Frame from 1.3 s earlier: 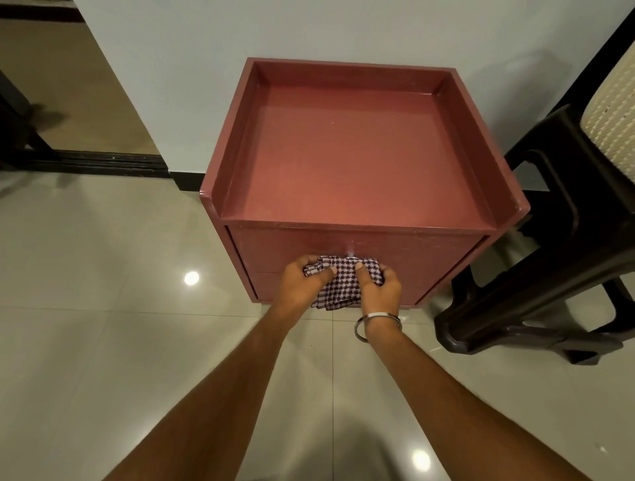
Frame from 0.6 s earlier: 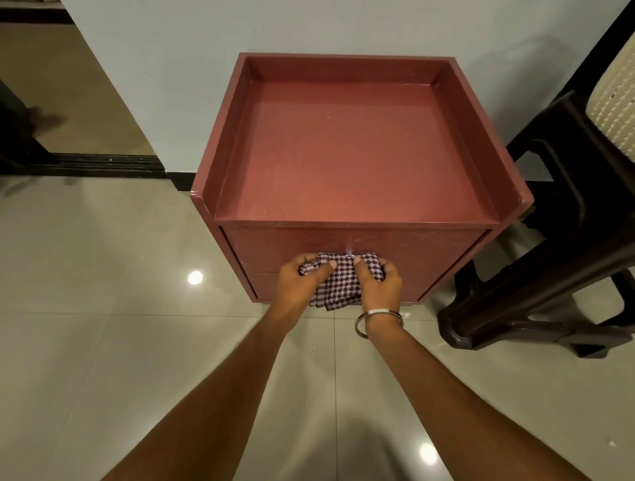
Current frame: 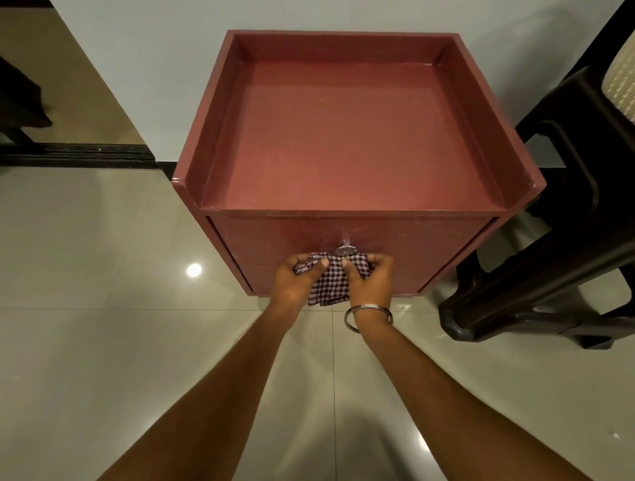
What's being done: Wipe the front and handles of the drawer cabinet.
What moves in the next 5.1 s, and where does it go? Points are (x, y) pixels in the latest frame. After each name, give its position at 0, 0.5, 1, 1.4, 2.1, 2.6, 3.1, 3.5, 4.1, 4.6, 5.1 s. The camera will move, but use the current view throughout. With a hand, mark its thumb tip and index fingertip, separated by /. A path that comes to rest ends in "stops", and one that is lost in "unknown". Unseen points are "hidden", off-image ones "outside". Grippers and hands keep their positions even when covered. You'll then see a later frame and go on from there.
checkered cloth: (332, 277) (340, 308) (338, 304) (337, 298) (334, 297) (327, 303) (332, 303) stops
left hand: (327, 257)/(318, 256) (336, 305)/(325, 287) (329, 306)/(327, 292) (329, 300)/(324, 289) (328, 291)/(320, 280) (320, 288)/(310, 287) (323, 301)/(321, 289) (327, 299)/(326, 287) (328, 287)/(323, 283) (327, 285)/(323, 284) (324, 293)/(321, 285)
right hand: (344, 258)/(363, 257) (348, 303)/(360, 294) (344, 304)/(351, 300) (348, 301)/(352, 293) (343, 293)/(351, 285) (337, 295)/(347, 293) (344, 297)/(349, 289) (349, 297)/(353, 288) (346, 293)/(356, 289) (346, 282)/(356, 284) (346, 295)/(350, 289)

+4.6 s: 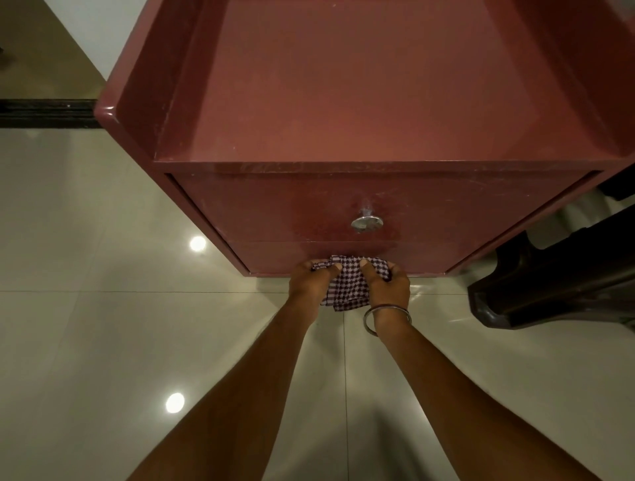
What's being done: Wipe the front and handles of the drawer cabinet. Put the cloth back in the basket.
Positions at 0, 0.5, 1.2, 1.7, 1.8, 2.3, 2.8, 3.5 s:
checkered cloth: (349, 282) (346, 285) (345, 286) (324, 284) (328, 286) (350, 260) (508, 67) hidden
left hand: (339, 264)/(333, 263) (334, 275)/(331, 264) (334, 271)/(334, 261) (321, 280)/(312, 270) (326, 286)/(319, 272) (336, 247)/(324, 226) (487, 87)/(418, 39) unknown
right hand: (362, 261)/(374, 262) (360, 276)/(365, 268) (363, 270)/(371, 263) (337, 265)/(348, 259) (337, 267)/(348, 256) (364, 240)/(371, 221) outside unknown

